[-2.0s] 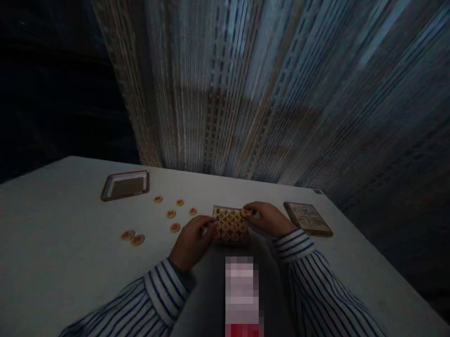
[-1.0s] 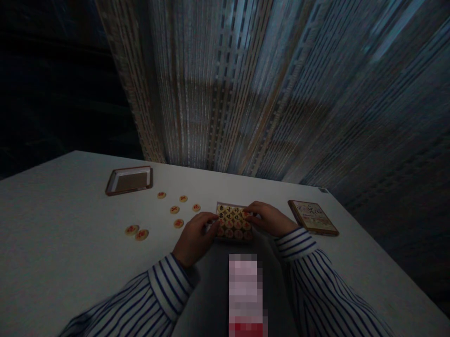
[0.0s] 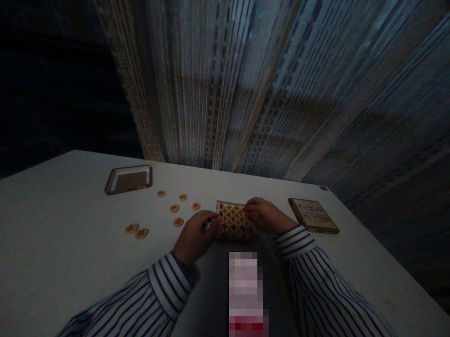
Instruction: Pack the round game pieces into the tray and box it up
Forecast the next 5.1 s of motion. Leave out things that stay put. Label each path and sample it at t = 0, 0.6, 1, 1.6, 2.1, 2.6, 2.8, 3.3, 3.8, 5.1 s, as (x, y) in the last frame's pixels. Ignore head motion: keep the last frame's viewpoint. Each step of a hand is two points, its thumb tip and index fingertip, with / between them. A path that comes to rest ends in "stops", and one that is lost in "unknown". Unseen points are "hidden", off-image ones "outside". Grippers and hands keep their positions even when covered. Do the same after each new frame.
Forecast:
round wooden game piece with red character: (246, 214) (247, 215) (246, 219) (246, 222) stops
left hand: (217, 221)/(219, 218) (217, 221)/(219, 218) (217, 222)/(219, 219) (216, 223)/(219, 220) (216, 223)/(218, 220) (217, 223)/(217, 217) (217, 226)/(217, 218) (217, 237)/(217, 219) stops
right hand: (246, 215)/(242, 212) (249, 214)/(243, 211) (248, 217)/(243, 213) (248, 218)/(244, 214) (248, 217)/(243, 214) (254, 211)/(248, 204) (255, 223)/(251, 208) (252, 239)/(249, 219) stops

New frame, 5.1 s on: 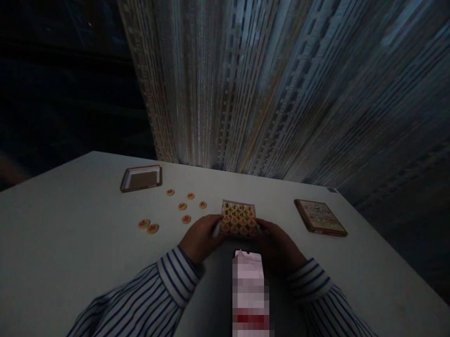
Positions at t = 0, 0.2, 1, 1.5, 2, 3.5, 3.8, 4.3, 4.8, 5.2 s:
round wooden game piece with red character: (203, 204) (203, 204) hidden hidden hidden (236, 189) (237, 188) (238, 185) (241, 186) (241, 187)
left hand: (224, 233)/(225, 217) (222, 227)/(221, 214) (205, 206)/(204, 200) (202, 206)/(202, 208) (204, 205)/(203, 208) (235, 194)/(238, 183) (236, 193)/(238, 181) (239, 191)/(240, 179) (239, 186)/(241, 181) (239, 187)/(242, 184)
right hand: (256, 238)/(253, 220) (258, 235)/(256, 220) (260, 190)/(257, 179) (249, 186)/(246, 176) (246, 191)/(243, 180) (241, 189)/(235, 186) (243, 187)/(238, 186) (244, 187)/(240, 179) (244, 191)/(241, 181) (243, 194)/(241, 182)

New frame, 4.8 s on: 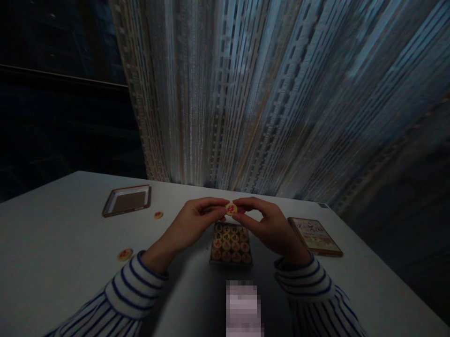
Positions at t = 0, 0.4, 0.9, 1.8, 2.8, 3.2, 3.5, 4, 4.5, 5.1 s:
round wooden game piece with red character: (231, 209) (232, 210) (231, 214) (236, 219) (237, 227) (237, 231) stops
left hand: (229, 210)/(232, 204) (229, 211)/(232, 207) (229, 213)/(232, 212) (221, 217)/(222, 213) (215, 227)/(216, 228) stops
right hand: (234, 215)/(231, 204) (234, 219)/(231, 206) (233, 220)/(230, 211) (237, 223)/(233, 215) (238, 229)/(234, 226) (238, 233)/(235, 230) (238, 235)/(234, 232) (238, 234)/(234, 234) stops

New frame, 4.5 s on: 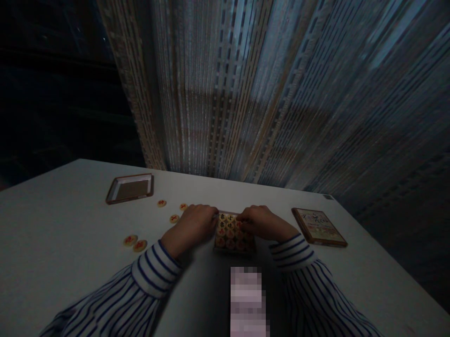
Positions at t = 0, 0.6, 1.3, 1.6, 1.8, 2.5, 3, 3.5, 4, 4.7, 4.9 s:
left hand: (216, 217)/(217, 217) (216, 217)/(217, 219) (217, 218)/(217, 218) (218, 217)/(218, 217) (220, 219)/(221, 216) (216, 255)/(217, 236) (213, 251)/(217, 238) (214, 247)/(214, 238) (211, 249)/(212, 241) (208, 250)/(209, 244) (206, 253)/(208, 247)
right hand: (243, 226)/(238, 225) (242, 226)/(236, 226) (244, 222)/(238, 221) (248, 212)/(244, 209) (256, 216)/(250, 211) (252, 254)/(249, 229) (252, 253)/(248, 231) (251, 251)/(250, 232) (252, 248)/(250, 233) stops

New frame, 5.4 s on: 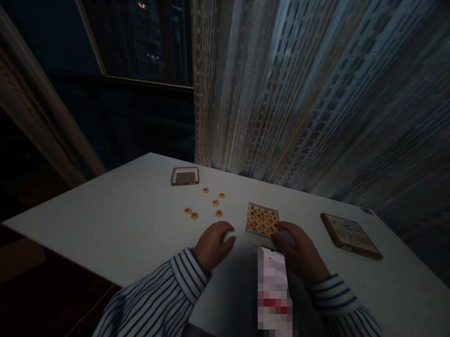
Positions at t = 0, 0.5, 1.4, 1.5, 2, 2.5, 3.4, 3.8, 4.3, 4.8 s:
round wooden game piece with red character: (188, 211) (188, 211) (188, 213) (188, 212) (187, 208) (193, 209) (233, 202) (252, 196) (247, 203) (250, 207)
left hand: (232, 239)/(235, 232) (202, 225)/(205, 217) (187, 214)/(189, 208) (187, 213)/(188, 207) (187, 212)/(186, 201) (192, 213)/(191, 201) (232, 207)/(233, 196) (252, 199)/(251, 188) (246, 206)/(247, 199) (249, 209)/(249, 201)
right hand: (277, 235)/(275, 226) (257, 237)/(253, 230) (229, 239)/(221, 230) (230, 238)/(222, 230) (233, 239)/(226, 229) (239, 231)/(233, 222) (255, 212)/(249, 206) (268, 204)/(262, 199) (264, 204)/(259, 200) (257, 207)/(252, 202)

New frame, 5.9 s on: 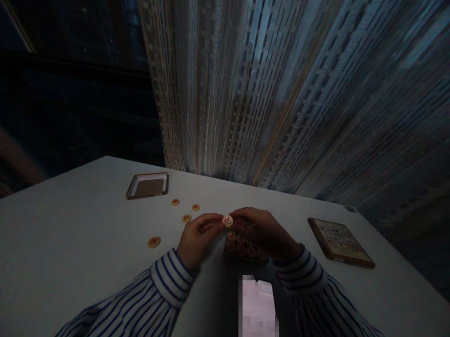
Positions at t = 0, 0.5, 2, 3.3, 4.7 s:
round wooden game piece with red character: (228, 221) (228, 221) (239, 221) (243, 221) (241, 225)
left hand: (227, 225)/(222, 219) (227, 225)/(225, 219) (225, 229)/(228, 226) stops
right hand: (231, 226)/(227, 220) (230, 227)/(225, 218) (242, 226)/(235, 216) (245, 226)/(239, 219) (243, 230)/(238, 225)

